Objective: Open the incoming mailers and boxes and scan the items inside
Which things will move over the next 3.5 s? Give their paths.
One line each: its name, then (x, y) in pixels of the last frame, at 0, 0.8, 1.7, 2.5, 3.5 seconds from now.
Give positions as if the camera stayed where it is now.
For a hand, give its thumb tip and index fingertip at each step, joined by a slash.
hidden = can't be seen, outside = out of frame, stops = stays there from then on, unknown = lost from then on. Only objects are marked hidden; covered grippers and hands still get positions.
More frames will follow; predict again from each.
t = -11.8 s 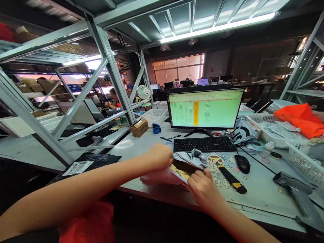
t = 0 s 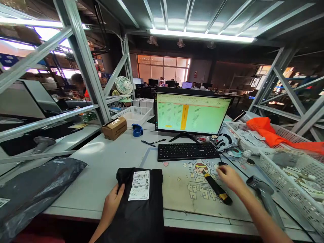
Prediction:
black poly mailer with white label: (138, 206) (140, 197) (139, 208) hidden (144, 200)
black and yellow utility knife: (218, 189) (218, 189) (218, 189) (177, 196) (223, 186)
right hand: (219, 169)/(219, 170) (201, 157)/(204, 152) (206, 166)/(207, 163) (184, 203)/(177, 191) (198, 186)/(195, 178)

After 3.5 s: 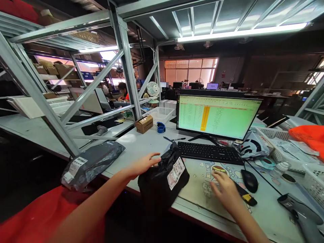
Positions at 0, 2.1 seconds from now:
black poly mailer with white label: (163, 179) (199, 172)
left hand: (161, 157)/(162, 157) (189, 189)/(192, 186)
right hand: (211, 182)/(210, 175) (207, 201)/(205, 189)

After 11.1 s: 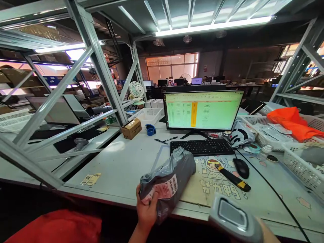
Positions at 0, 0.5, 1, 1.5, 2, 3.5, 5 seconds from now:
dark gray poly mailer with barcode label: hidden hidden (155, 180) (156, 183) (166, 178) (179, 187) (183, 208)
black and yellow utility knife: (230, 176) (230, 176) (230, 176) (230, 176) (227, 175) (245, 160) (243, 183)
gray handheld barcode scanner: hidden (275, 198) (289, 192) stops

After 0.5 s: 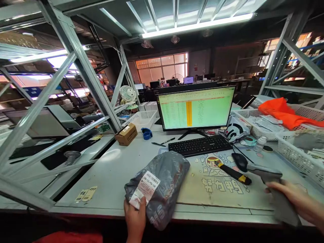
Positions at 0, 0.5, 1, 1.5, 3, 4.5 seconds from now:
dark gray poly mailer with barcode label: hidden (156, 186) (157, 189) (167, 184) (181, 192) (187, 214)
black and yellow utility knife: (231, 172) (231, 172) (231, 172) (228, 171) (244, 155) (244, 178)
gray handheld barcode scanner: (276, 189) (287, 181) stops

